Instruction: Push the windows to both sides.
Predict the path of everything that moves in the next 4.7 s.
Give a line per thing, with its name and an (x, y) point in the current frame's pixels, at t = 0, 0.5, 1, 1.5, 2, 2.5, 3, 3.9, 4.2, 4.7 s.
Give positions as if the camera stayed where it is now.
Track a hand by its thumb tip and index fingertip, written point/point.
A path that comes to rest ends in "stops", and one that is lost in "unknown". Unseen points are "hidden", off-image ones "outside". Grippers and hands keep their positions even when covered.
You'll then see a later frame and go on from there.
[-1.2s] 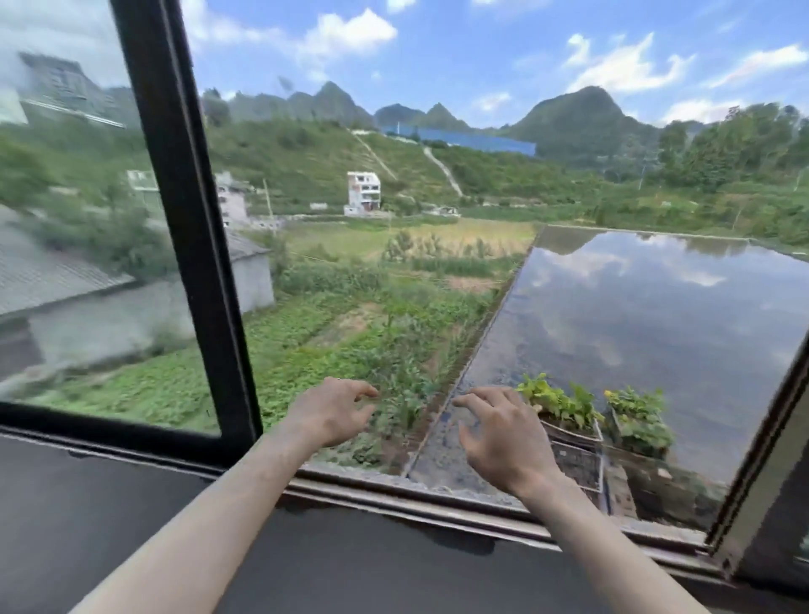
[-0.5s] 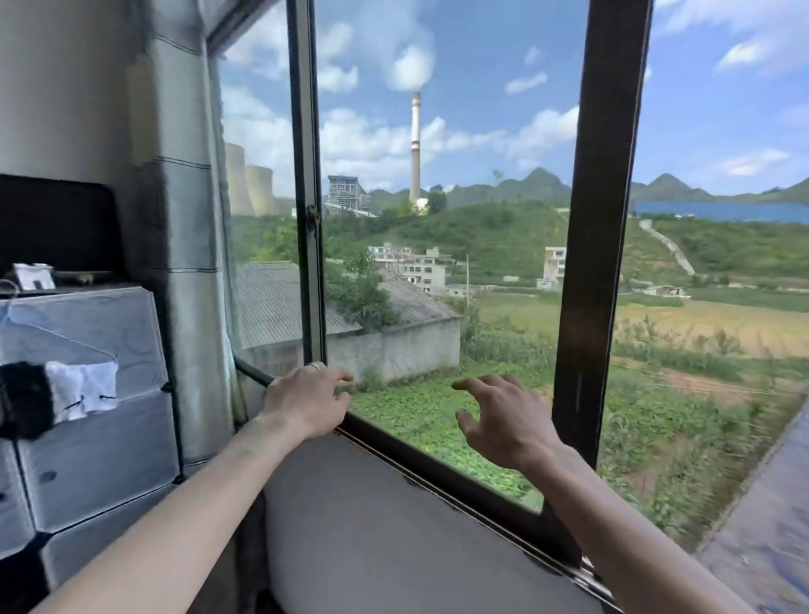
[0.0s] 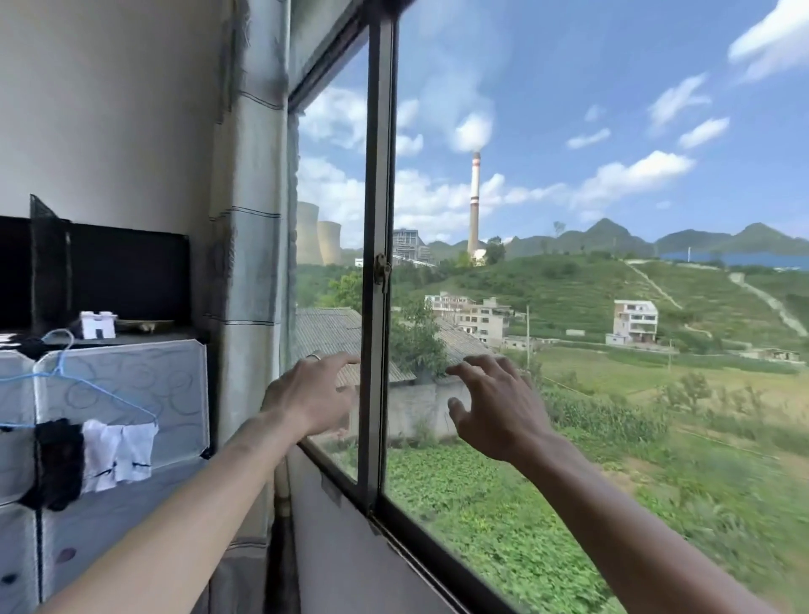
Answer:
dark-framed sliding glass window pane with latch: (569, 279) (569, 279) (569, 279) (569, 279) (569, 279) (569, 279) (569, 279) (559, 324) (535, 325) (480, 311)
left hand: (351, 379)/(361, 350) (368, 305)/(359, 274) (385, 291)/(377, 265) (367, 267)/(368, 262) (375, 242)/(381, 247) (386, 285)/(388, 260) (509, 404)/(513, 359) (694, 540)/(657, 450) (652, 519)/(621, 439) (541, 468)/(518, 408)
right hand: (446, 395)/(445, 358) (408, 333)/(409, 301) (410, 314)/(415, 279) (411, 314)/(414, 279) (410, 315)/(415, 279) (428, 340)/(424, 303) (568, 474)/(564, 429) outside outside (653, 505)/(648, 488)

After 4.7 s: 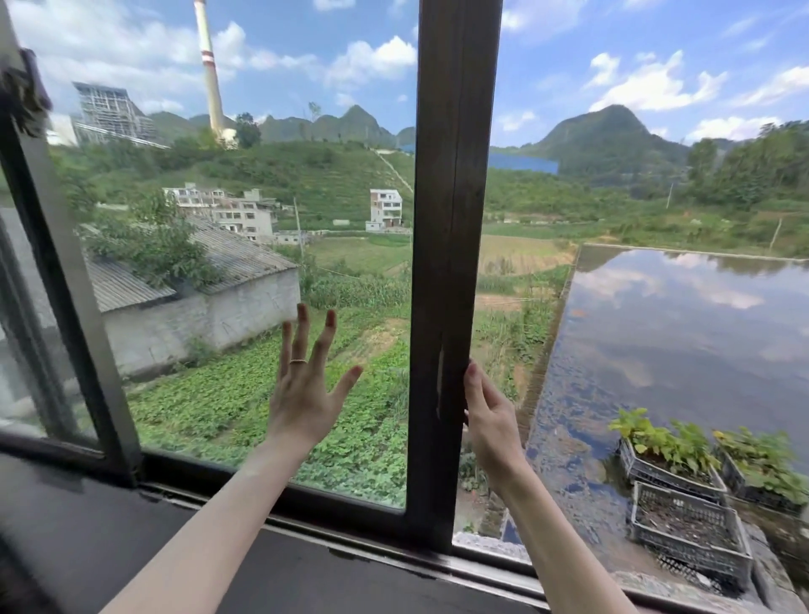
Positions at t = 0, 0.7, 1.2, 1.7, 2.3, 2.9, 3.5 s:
dark-framed sliding glass window pane with latch: (253, 184) (167, 186) (120, 168) (66, 163) (36, 176) (38, 165) (65, 234)
left hand: (361, 368)/(327, 307) (316, 386)/(243, 337) (248, 372)/(186, 325) (173, 357)/(73, 334) (131, 349)/(66, 337) (128, 349)/(68, 340) (279, 452)/(259, 445)
right hand: (468, 370)/(458, 355) (314, 345)/(295, 357) (246, 338)/(236, 347) (173, 325)/(159, 330) (127, 321)/(119, 323) (141, 328)/(130, 324) (303, 456)/(299, 448)

